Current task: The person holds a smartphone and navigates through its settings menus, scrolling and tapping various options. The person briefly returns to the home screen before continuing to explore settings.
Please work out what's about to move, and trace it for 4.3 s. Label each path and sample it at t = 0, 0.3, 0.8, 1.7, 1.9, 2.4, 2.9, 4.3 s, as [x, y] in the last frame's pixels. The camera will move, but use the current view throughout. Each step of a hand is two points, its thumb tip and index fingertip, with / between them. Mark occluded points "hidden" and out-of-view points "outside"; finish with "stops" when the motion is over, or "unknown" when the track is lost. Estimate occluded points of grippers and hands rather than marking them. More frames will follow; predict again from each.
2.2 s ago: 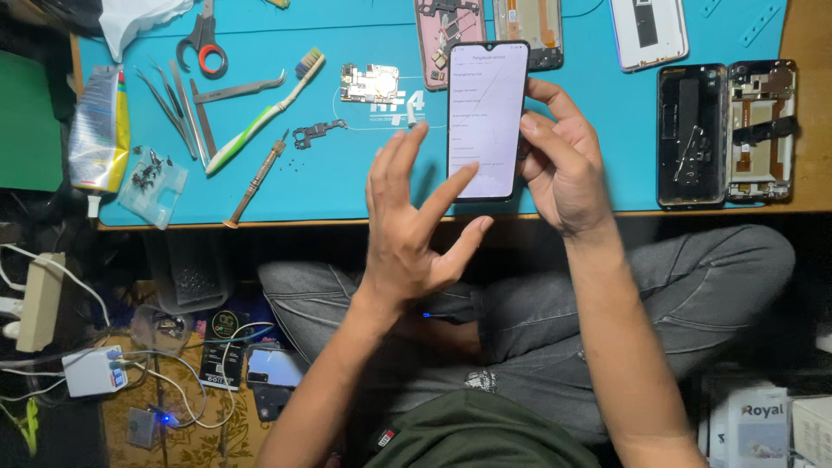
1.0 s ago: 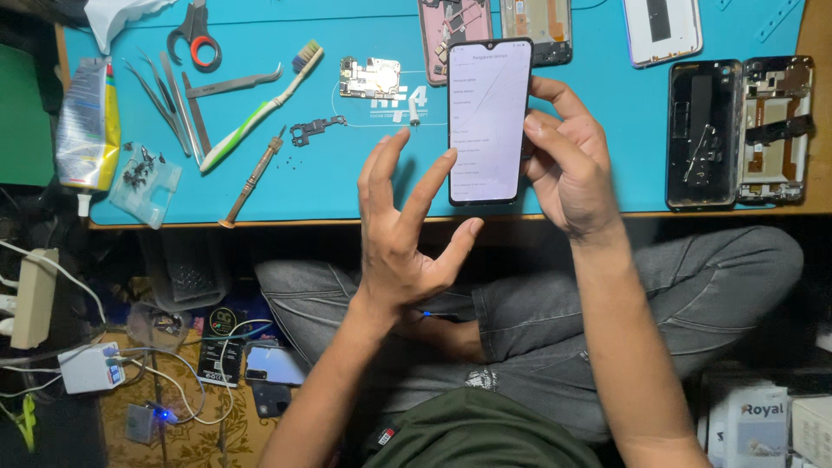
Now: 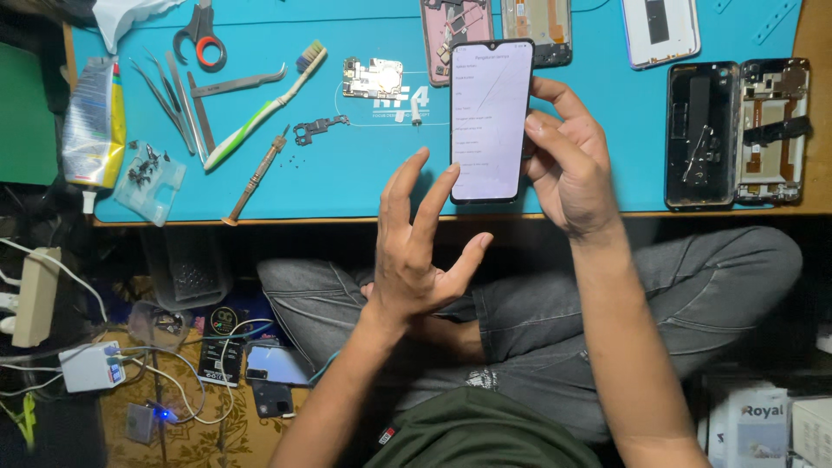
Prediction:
left hand: [487, 230]/[452, 171] [486, 230]/[451, 172] [480, 220]/[451, 163] [504, 248]/[497, 197] [514, 248]/[508, 197] [484, 218]/[447, 153] [490, 215]/[471, 152] [487, 172]/[451, 100]

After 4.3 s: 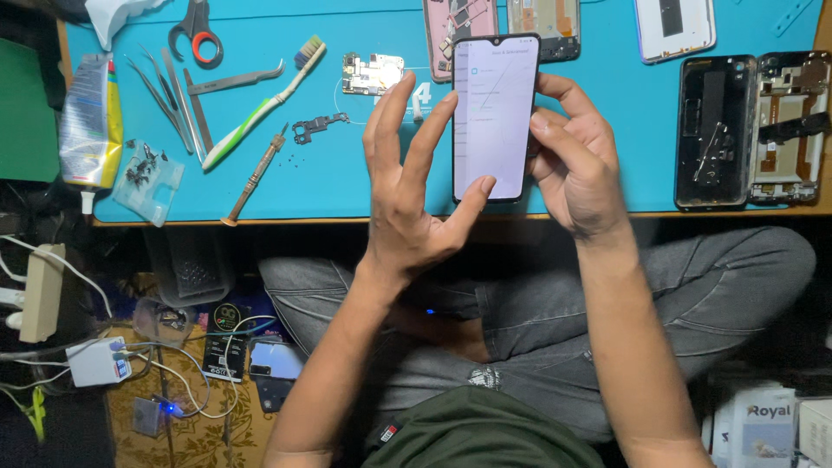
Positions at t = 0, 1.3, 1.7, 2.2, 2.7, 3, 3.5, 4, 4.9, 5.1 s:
left hand: [489, 174]/[451, 100] [505, 187]/[447, 92] [516, 186]/[446, 87] [492, 191]/[446, 106] [482, 218]/[448, 147] [492, 214]/[465, 145] [488, 213]/[442, 136] [491, 211]/[458, 141] [484, 213]/[438, 141] [488, 215]/[439, 137]

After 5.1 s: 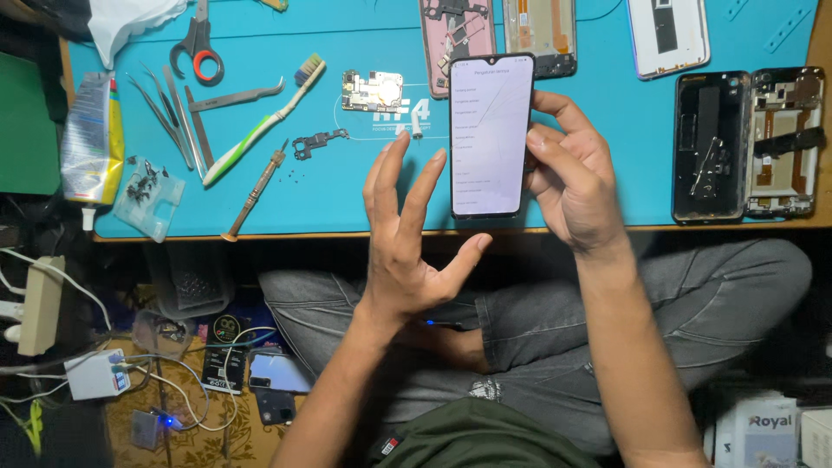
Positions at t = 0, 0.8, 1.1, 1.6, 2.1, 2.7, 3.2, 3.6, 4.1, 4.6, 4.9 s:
left hand: [488, 233]/[440, 158] [512, 259]/[497, 202] [514, 266]/[495, 209] [496, 251]/[459, 186] [496, 234]/[461, 169] [501, 244]/[455, 177] [502, 254]/[476, 196] [502, 253]/[473, 191] [493, 230]/[461, 169] [485, 232]/[441, 171] [487, 228]/[438, 162]

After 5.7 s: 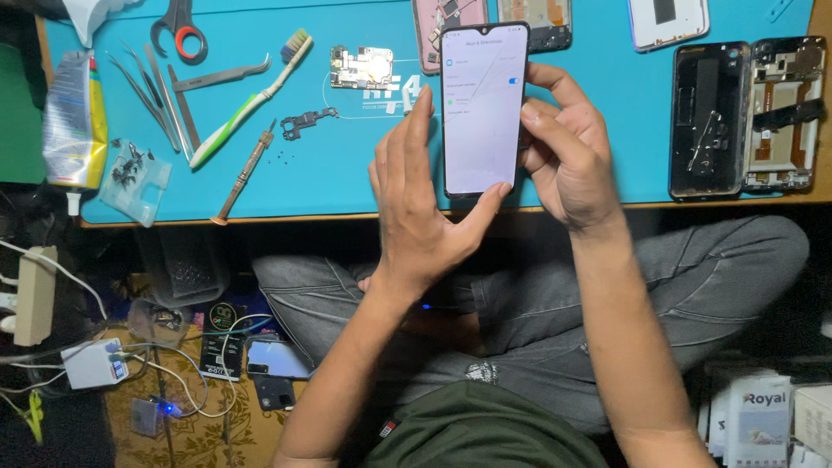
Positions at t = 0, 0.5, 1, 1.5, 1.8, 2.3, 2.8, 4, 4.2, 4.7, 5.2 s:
left hand: [505, 182]/[419, 99] [478, 192]/[434, 117] [481, 192]/[446, 120] [477, 192]/[440, 120] [476, 192]/[426, 118] [471, 197]/[459, 145] [472, 197]/[426, 120] [490, 196]/[444, 123] [489, 190]/[443, 114] [490, 195]/[435, 120] [490, 199]/[435, 123]

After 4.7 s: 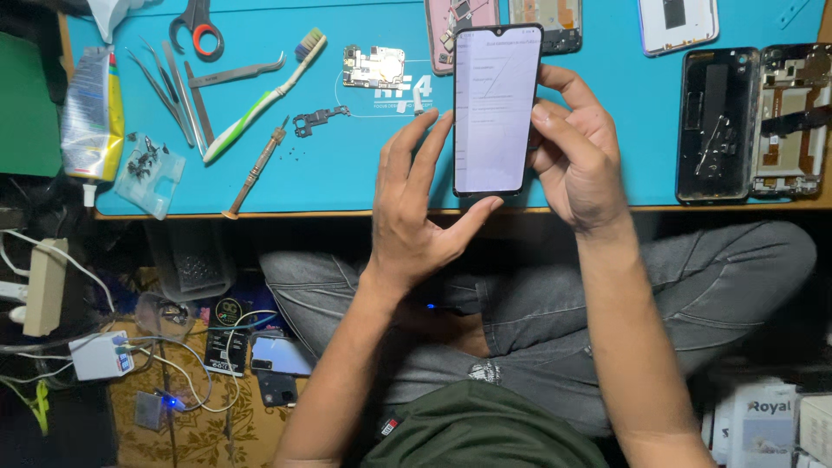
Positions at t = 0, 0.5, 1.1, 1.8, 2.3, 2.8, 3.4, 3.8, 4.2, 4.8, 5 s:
black smartphone with cracked lit screen: [495, 110] [495, 112] [490, 114] [489, 116] [488, 116] [490, 116] [480, 120] [489, 115] stops
left hand: [498, 194]/[446, 118] [498, 197]/[446, 121] [501, 195]/[444, 109] [515, 179]/[457, 93] [530, 163]/[497, 76] [512, 159]/[451, 70] [539, 165]/[505, 70] [498, 144]/[446, 63] [485, 148]/[449, 61] stops
right hand: [537, 110]/[531, 76] [538, 110]/[531, 77] [534, 112]/[527, 80] [533, 113]/[526, 80] [532, 115]/[521, 82] [533, 113]/[524, 81] [525, 119]/[514, 83] [533, 113]/[525, 82] stops

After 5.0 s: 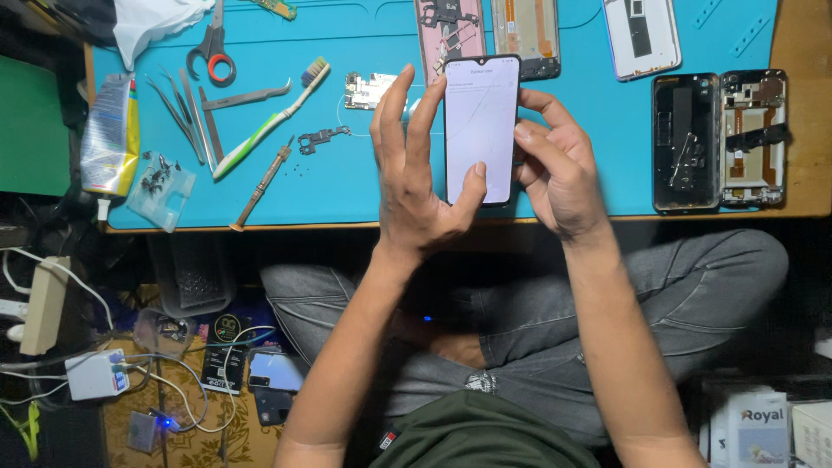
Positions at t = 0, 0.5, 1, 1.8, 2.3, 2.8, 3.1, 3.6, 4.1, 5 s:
left hand: [480, 163]/[439, 85] [498, 188]/[458, 89] [492, 177]/[449, 85] [482, 158]/[443, 82] [482, 158]/[442, 86] stops

